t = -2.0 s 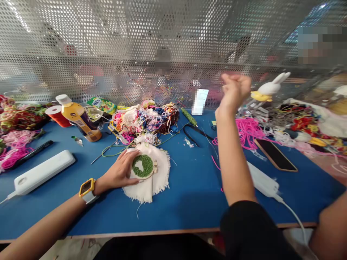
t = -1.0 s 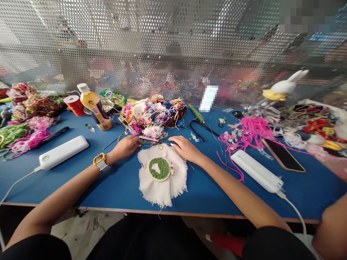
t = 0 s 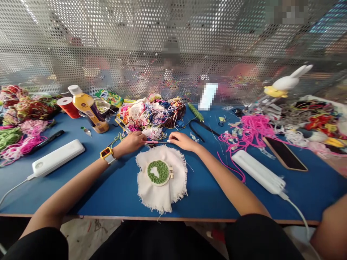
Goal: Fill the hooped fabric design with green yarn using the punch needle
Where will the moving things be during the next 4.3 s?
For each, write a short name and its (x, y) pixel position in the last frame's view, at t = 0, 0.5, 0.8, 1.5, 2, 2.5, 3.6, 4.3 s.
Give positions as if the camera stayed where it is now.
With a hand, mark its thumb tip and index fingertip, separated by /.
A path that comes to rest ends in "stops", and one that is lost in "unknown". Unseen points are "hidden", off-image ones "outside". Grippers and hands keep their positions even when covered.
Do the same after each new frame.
pink punch needle: (152, 142) (161, 130) (171, 121) (169, 110) (157, 113) (163, 106) (162, 105) (161, 109)
green yarn strand: (120, 136) (177, 139) (185, 137) (159, 130) (152, 135) (149, 135) stops
left hand: (145, 142)/(146, 140) (154, 125)/(156, 123) (169, 115)/(172, 112) (165, 107)/(172, 105) (149, 93)/(149, 88) (157, 104)/(161, 103) (154, 111)/(160, 94) (153, 115)/(161, 100)
right hand: (169, 140)/(170, 142) (182, 124)/(174, 132) (171, 123)/(176, 128) (163, 110)/(162, 113) (154, 114)/(157, 119) (167, 97)/(164, 115) (155, 108)/(160, 102) (153, 112)/(154, 103)

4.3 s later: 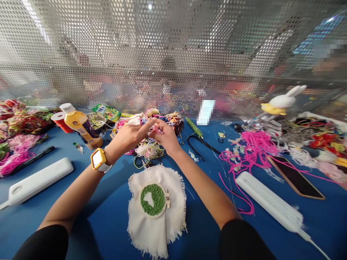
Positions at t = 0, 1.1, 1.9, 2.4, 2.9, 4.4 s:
pink punch needle: (156, 129) (159, 126) (159, 126) (157, 127) (156, 126) (187, 169)
green yarn strand: (140, 160) (141, 160) (141, 159) (141, 159) (141, 157) (166, 173)
left hand: (148, 134)/(156, 120) (148, 131)/(154, 114) (146, 132)/(150, 126) (146, 129)/(149, 126) (133, 112)/(123, 106) (162, 150)/(168, 137)
right hand: (147, 132)/(149, 122) (149, 128)/(152, 121) (151, 127)/(157, 124) (150, 128)/(155, 123) (151, 125)/(152, 126) (189, 156)/(177, 159)

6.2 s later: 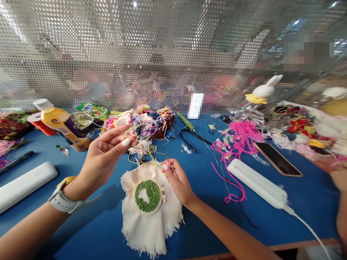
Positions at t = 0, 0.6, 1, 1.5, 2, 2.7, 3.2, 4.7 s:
pink punch needle: (169, 167) (174, 177) (181, 179) (184, 180) (184, 176) (185, 177) (187, 186) (212, 172)
green yarn strand: (151, 155) (153, 160) (158, 164) (165, 176) (165, 173) (161, 169) (162, 174) (174, 175)
left hand: (127, 141)/(127, 126) (125, 134)/(132, 133) (139, 144)/(141, 146) (147, 151)/(151, 157) (154, 171)/(155, 164) (146, 164)/(148, 165) (142, 160)/(144, 159) (155, 158)/(157, 139)
right hand: (166, 165)/(162, 165) (171, 163)/(171, 170) (178, 159)/(175, 151) (177, 163)/(174, 166) (176, 161)/(176, 168) (177, 163)/(178, 170) (178, 172)/(179, 181) (208, 153)/(207, 158)

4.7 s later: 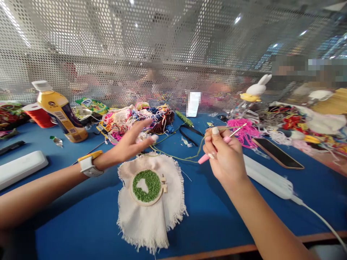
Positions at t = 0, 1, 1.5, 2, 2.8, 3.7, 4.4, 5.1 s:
pink punch needle: (216, 148) (200, 165) (192, 173) (192, 174) (198, 172) (192, 168) (184, 168) (185, 169)
green yarn strand: (176, 157) (166, 156) (160, 157) (158, 156) (165, 162) (159, 156) (158, 154) (155, 151)
left hand: (155, 140)/(157, 123) (137, 157)/(141, 159) (129, 152)/(129, 157) unknown
right hand: (211, 128)/(210, 135) (190, 144)/(190, 148) (179, 154)/(183, 161) (180, 154)/(184, 161) (186, 149)/(187, 153) (182, 145)/(183, 149) (174, 154)/(175, 148) (154, 181)/(144, 178)

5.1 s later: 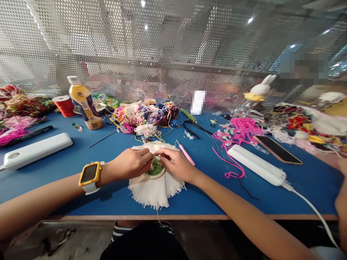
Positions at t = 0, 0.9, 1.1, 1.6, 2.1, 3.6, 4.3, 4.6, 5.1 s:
left hand: (151, 162)/(150, 161) (153, 160)/(152, 161) (152, 157)/(152, 157) (151, 162)/(150, 162) (151, 158)/(150, 160) (149, 155)/(154, 153) (148, 151)/(151, 154) (146, 148)/(146, 151) (146, 152)/(140, 159)
right hand: (159, 159)/(151, 156) (160, 159)/(158, 164) (162, 157)/(161, 162) (160, 159)/(159, 163) (160, 158)/(158, 162) (162, 156)/(160, 157) (164, 154)/(161, 155) (170, 149)/(163, 147) (160, 214)/(153, 211)

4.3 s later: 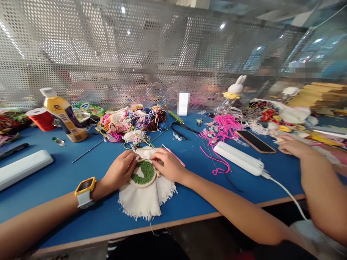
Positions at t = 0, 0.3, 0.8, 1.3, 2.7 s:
left hand: (137, 160)/(140, 162) (134, 156)/(135, 159) (134, 160)/(129, 169) (134, 159)/(129, 167) (136, 159)/(137, 160)
right hand: (153, 161)/(151, 162) (158, 155)/(151, 154) (150, 226)/(144, 224) (158, 212)/(145, 194) (166, 200)/(159, 180)

